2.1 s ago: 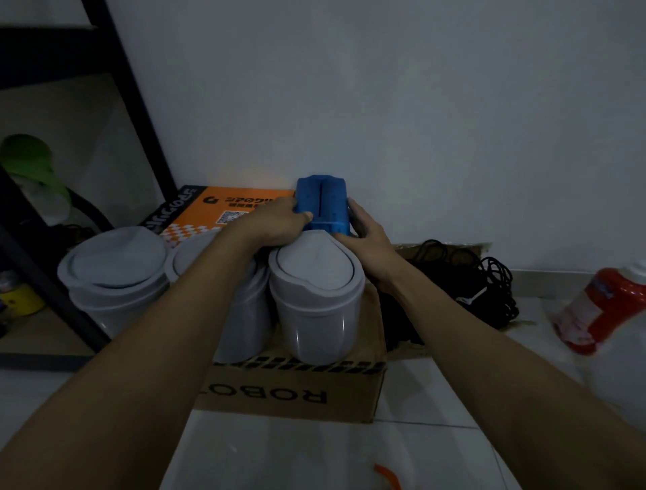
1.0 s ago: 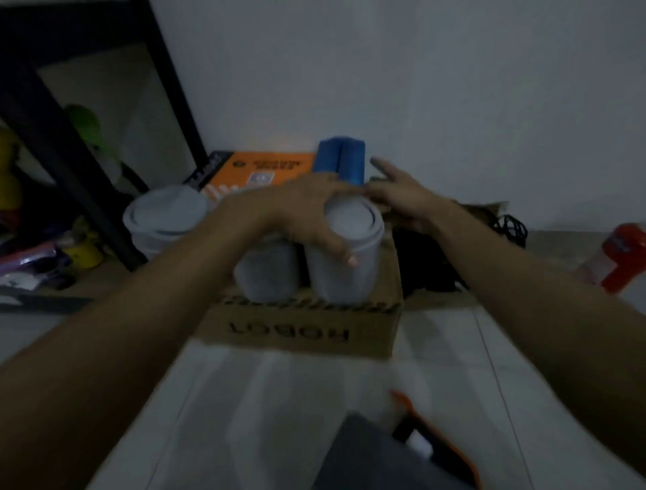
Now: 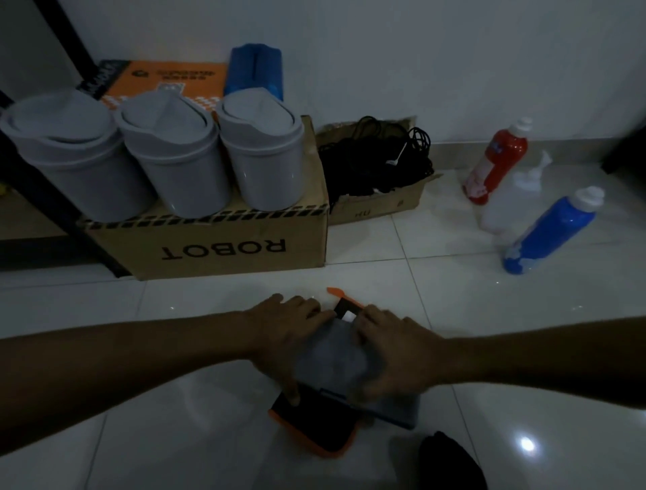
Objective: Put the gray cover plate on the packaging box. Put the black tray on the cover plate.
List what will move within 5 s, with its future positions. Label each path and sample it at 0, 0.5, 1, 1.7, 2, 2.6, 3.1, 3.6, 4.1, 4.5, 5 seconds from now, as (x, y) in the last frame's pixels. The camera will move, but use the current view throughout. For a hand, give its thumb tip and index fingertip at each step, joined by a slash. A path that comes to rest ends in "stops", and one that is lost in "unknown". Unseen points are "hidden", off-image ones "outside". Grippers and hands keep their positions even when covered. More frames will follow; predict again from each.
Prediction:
flat gray plastic case: (341, 366) (330, 358) (277, 218) outside (118, 23) (146, 60) (155, 62) stops
black pouch with orange trim: (321, 409) (321, 409) (321, 409) (321, 409) (321, 409) (321, 409) (321, 409) (321, 409) (337, 379) (344, 378) (308, 340)
left hand: (302, 396)/(334, 309) (295, 387)/(322, 299) (195, 246)/(241, 162) outside (83, 33)/(80, 14) (116, 57)/(115, 63) (103, 24)/(113, 30) (169, 65)/(192, 65) (320, 366)/(323, 330) (344, 432)/(338, 337) (269, 393)/(288, 303)
right hand: (351, 395)/(356, 338) (360, 408)/(331, 326) (318, 242)/(271, 181) (116, 15)/outside (139, 52)/(117, 8) (177, 83)/(153, 49) (158, 54)/(139, 17) (227, 122)/(206, 89) (381, 362)/(334, 309) (385, 370)/(327, 331) (353, 381)/(316, 309)

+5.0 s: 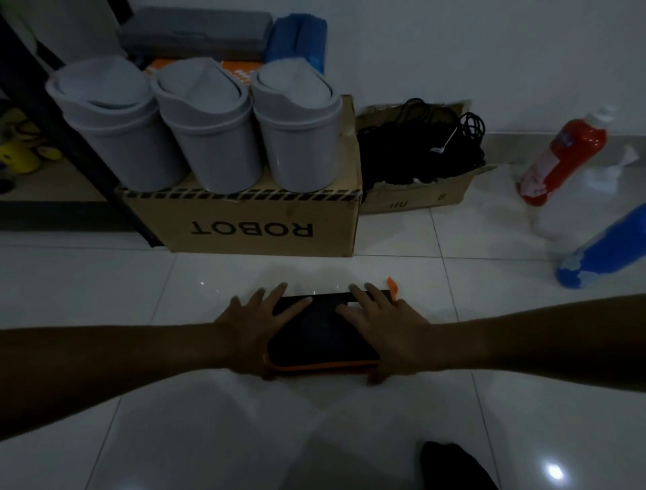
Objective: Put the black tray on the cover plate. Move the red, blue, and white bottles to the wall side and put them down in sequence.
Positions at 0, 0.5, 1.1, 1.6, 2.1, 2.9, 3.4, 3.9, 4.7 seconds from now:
black pouch with orange trim: (325, 331) (327, 333) (309, 279) (265, 90) outside (193, 7) (225, 8) stops
left hand: (281, 380)/(309, 291) (286, 378)/(310, 297) (257, 335)/(293, 228) (153, 140)/outside outside (125, 15)/outside outside (460, 1)/outside (589, 101)/(581, 92)
right hand: (369, 381)/(337, 300) (368, 376)/(331, 303) (359, 342)/(318, 243) (321, 151)/outside outside (220, 27)/outside outside (494, 67)/(489, 13) (567, 104)/(592, 73)

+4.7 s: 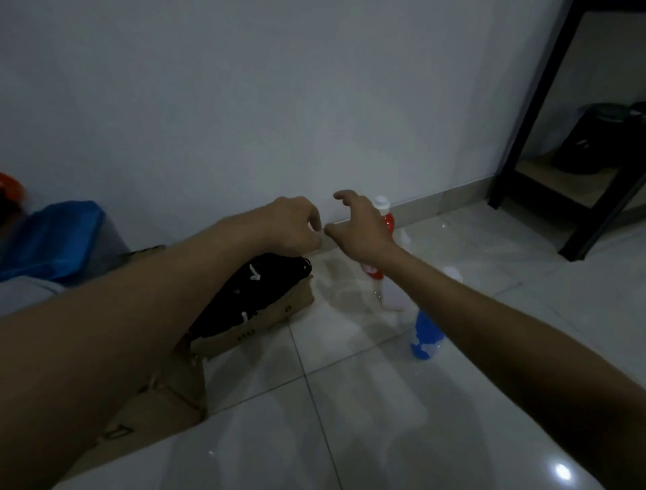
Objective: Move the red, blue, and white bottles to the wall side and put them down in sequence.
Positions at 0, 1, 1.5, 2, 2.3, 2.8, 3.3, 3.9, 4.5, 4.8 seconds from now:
red bottle with white cap: (381, 238) (381, 238) (375, 243) (327, 234) (311, 234) (310, 232) (303, 219) stops
blue bottle with white cap: (431, 325) (431, 325) (431, 325) (431, 325) (431, 325) (431, 325) (431, 325) (430, 312) (354, 295) (327, 261)
left hand: (321, 235)/(321, 221) (309, 230)/(312, 223) (332, 229)/(340, 213) (304, 221)/(306, 200) (293, 220)/(300, 202) (303, 224)/(306, 207) (388, 237)/(392, 214) (413, 275)/(439, 263) (351, 254)/(360, 244) (328, 229)/(328, 218)
right hand: (323, 226)/(335, 195) (363, 198)/(370, 169) (364, 216)/(371, 198) (334, 212)/(324, 196) (309, 212)/(301, 201) (304, 215)/(306, 193) (386, 234)/(389, 211) (425, 308)/(434, 269) (357, 290)/(354, 254) (331, 261)/(328, 228)

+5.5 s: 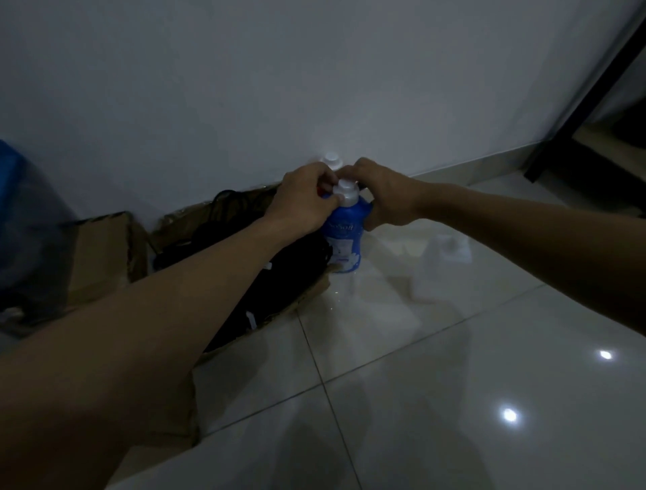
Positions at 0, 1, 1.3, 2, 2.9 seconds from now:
blue bottle with white cap: (344, 230) (348, 218) stops
translucent white pump bottle: (441, 267) (441, 267) (441, 267) (375, 258) (351, 255)
left hand: (341, 195)/(335, 183) (396, 210)/(396, 206) (432, 233)/(430, 218) (361, 226)/(371, 214) (328, 203)/(340, 196)
right hand: (363, 228)/(337, 183) (393, 228)/(395, 169) (438, 267)/(435, 226) (377, 253)/(381, 228) (335, 229)/(345, 196)

